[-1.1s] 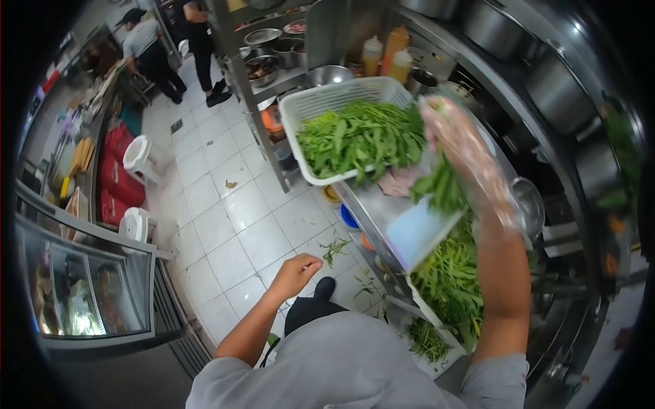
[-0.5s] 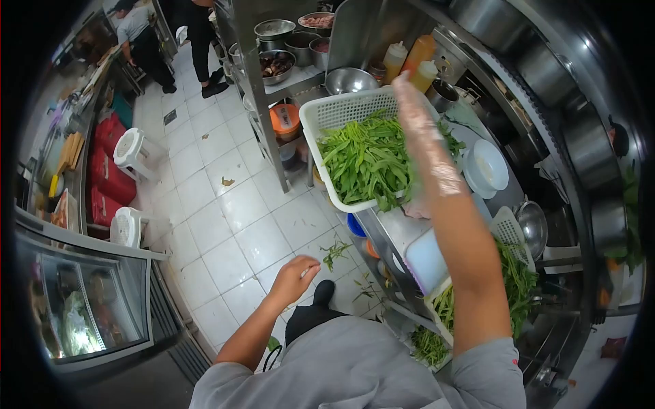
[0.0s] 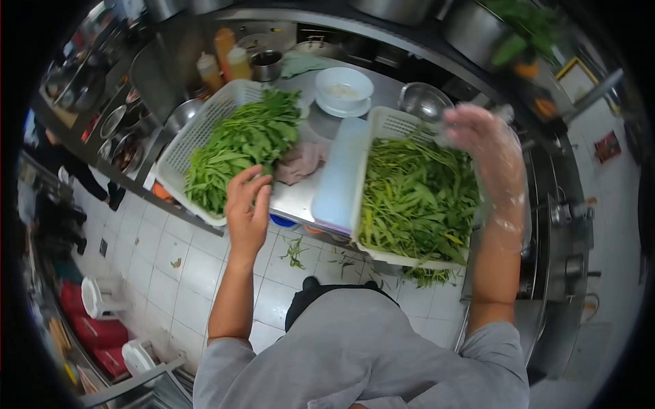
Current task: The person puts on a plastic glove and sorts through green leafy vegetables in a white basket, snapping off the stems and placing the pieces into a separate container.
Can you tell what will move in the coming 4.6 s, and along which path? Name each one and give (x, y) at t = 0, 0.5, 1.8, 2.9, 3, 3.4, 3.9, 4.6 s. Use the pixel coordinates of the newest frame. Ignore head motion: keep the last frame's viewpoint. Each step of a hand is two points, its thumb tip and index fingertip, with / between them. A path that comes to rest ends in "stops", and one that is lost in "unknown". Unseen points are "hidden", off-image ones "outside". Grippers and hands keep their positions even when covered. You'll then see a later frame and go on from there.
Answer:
bunch of water spinach stalks: hidden hidden (466, 233) (479, 233) (483, 236) (479, 221) (485, 209) (513, 241)
small handful of green leaves: hidden hidden hidden hidden hidden (559, 237) (540, 260) (523, 269)
left hand: (268, 185)/(269, 173) (406, 141)/(406, 135) (454, 232)/(454, 223) (466, 234)/(462, 231) (470, 237)/(467, 234) (461, 221)/(461, 225) (471, 215)/(469, 221) (509, 242)/(505, 244)
right hand: (499, 114)/(461, 108) (523, 231)/(511, 227) (507, 187)/(501, 192) (501, 229)/(503, 222) (504, 226)/(506, 221) (576, 234)/(573, 228) (537, 253)/(534, 248) (537, 229)/(533, 229)

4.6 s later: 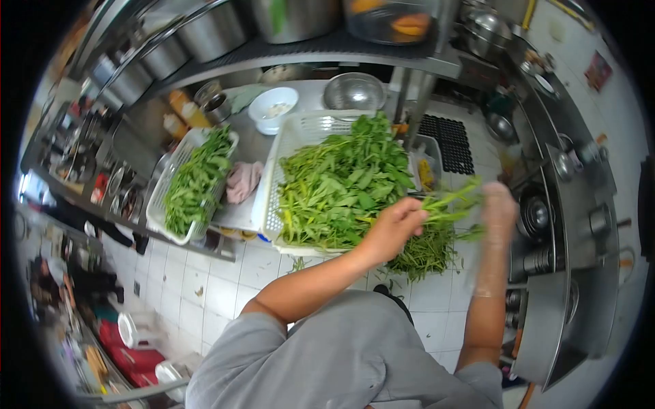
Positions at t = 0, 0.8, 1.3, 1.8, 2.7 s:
small handful of green leaves: (480, 242) (470, 257) (457, 242) (442, 199) hidden
bunch of water spinach stalks: hidden (343, 144) (333, 149) (315, 134) (376, 194)
left hand: (425, 210)/(426, 213) (322, 138)/(323, 132) (291, 155)/(289, 155) (291, 170)/(300, 175) (360, 212)/(363, 216)
right hand: (489, 183)/(486, 184) (492, 231)/(486, 233) (465, 203)/(456, 206) (422, 190)/(426, 185) (398, 194)/(396, 187)

